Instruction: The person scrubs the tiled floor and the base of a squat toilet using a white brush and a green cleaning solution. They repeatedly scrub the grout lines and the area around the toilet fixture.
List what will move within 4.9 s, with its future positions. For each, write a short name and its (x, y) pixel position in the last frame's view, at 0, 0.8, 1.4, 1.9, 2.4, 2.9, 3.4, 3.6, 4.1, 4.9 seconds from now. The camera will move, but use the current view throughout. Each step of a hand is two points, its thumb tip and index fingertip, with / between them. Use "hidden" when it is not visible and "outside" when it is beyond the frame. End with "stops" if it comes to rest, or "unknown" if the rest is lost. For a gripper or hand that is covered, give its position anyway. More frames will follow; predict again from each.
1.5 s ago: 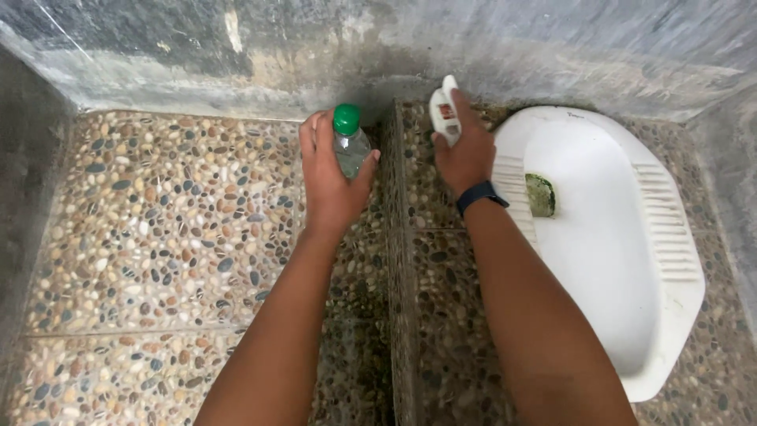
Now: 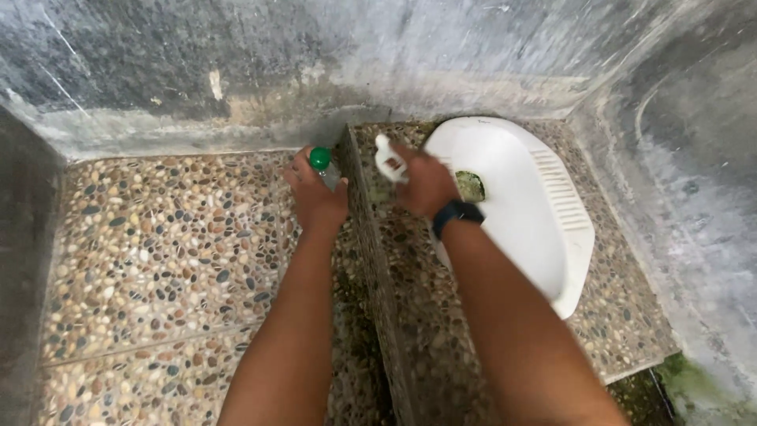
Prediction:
white scrub brush: (390, 160) (402, 140) (394, 142) (401, 135) (398, 137) (403, 129) (393, 134) (390, 128) (393, 139) (397, 133)
clear green-capped soap bottle: (326, 176) (343, 179) (353, 150) (345, 150) (344, 150) (351, 150) (349, 142) stops
left hand: (343, 181)/(309, 148) (358, 177)/(323, 144) (368, 152)/(340, 120) (366, 157)/(317, 125) (367, 158)/(326, 122) (374, 157)/(336, 124) (363, 140)/(343, 115) stops
right hand: (399, 189)/(390, 141) (395, 151)/(411, 118) (399, 163)/(401, 122) (394, 160)/(406, 117) (398, 159)/(398, 117) (401, 149)/(406, 111) (394, 155)/(391, 114) (392, 150)/(394, 110) (394, 160)/(391, 118) (396, 156)/(397, 114)

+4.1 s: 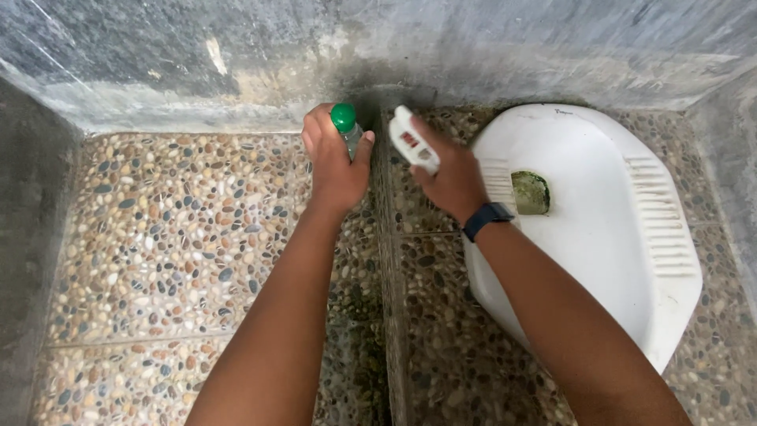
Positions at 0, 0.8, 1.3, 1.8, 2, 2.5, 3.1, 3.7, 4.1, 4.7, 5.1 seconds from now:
white scrub brush: (413, 141) (421, 133) (415, 138) (425, 138) (410, 140) (425, 144) (417, 164) (409, 178) (418, 192) (420, 182) (417, 189)
right hand: (412, 167)/(411, 115) (417, 162)/(423, 108) (418, 162)/(426, 110) (419, 169)/(423, 117) (416, 162)/(423, 106) (418, 176)/(423, 126) (417, 190)/(416, 137) (418, 200)/(414, 147) (426, 215)/(418, 162) (430, 206)/(425, 155) (425, 213)/(422, 166)

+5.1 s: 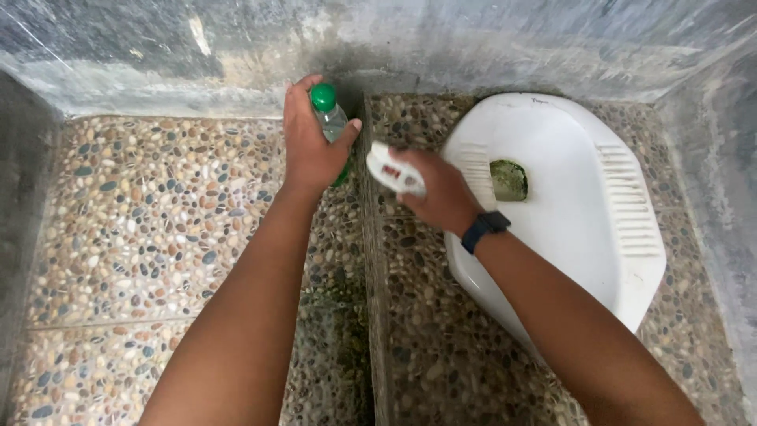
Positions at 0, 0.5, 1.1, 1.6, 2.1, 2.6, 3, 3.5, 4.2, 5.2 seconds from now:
white scrub brush: (394, 170) (415, 186) (405, 190) (410, 163) (402, 193) (410, 166) (411, 155) (405, 168) (397, 147) (399, 172)
clear green-capped soap bottle: (331, 128) (338, 144) stops
left hand: (353, 119)/(325, 81) (404, 177)/(415, 166) (345, 190)/(358, 165) (378, 214)/(372, 154) (382, 213)/(375, 147) (386, 225)/(374, 167) (383, 237)/(380, 197) (386, 237)/(382, 211) (380, 237)/(373, 218) (386, 239)/(384, 204)
right hand: (402, 194)/(398, 148) (417, 210)/(405, 176) (416, 213)/(396, 176) (420, 188)/(411, 146) (413, 208)/(398, 171) (416, 196)/(407, 154) (416, 183)/(414, 139) (403, 201)/(405, 145) (403, 182)/(410, 127) (407, 195)/(401, 142)

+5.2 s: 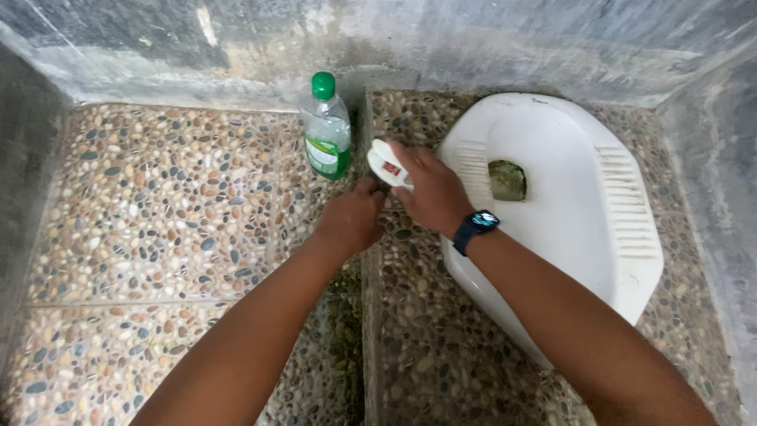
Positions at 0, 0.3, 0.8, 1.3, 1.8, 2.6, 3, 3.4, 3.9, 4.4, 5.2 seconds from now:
white scrub brush: (389, 166) (393, 171) (402, 159) (395, 176) (405, 160) (397, 176) (401, 173) (405, 172) (403, 159) (400, 171) (398, 164)
right hand: (397, 189)/(393, 137) (400, 193)/(394, 138) (406, 188)/(404, 133) (401, 198)/(396, 142) (406, 185)/(404, 133) (403, 195)/(400, 141) (403, 196)/(398, 143) (408, 200)/(403, 146) (407, 184)/(411, 131) (400, 197)/(397, 143) (397, 191)/(395, 137)

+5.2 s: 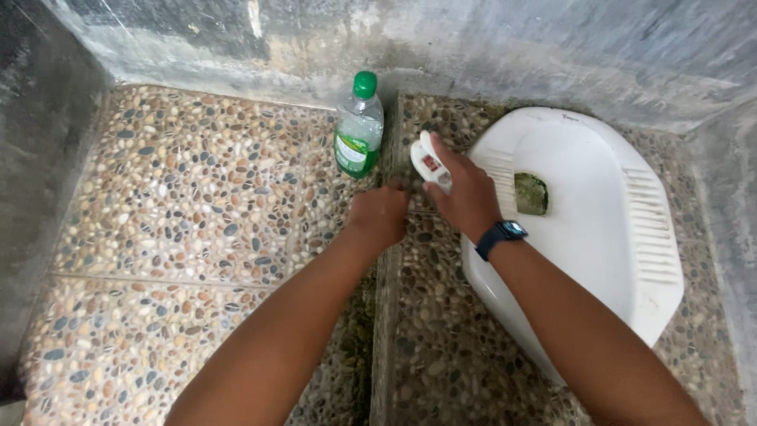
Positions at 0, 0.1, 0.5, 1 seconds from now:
white scrub brush: (429, 162) (422, 161) (419, 174) (431, 165)

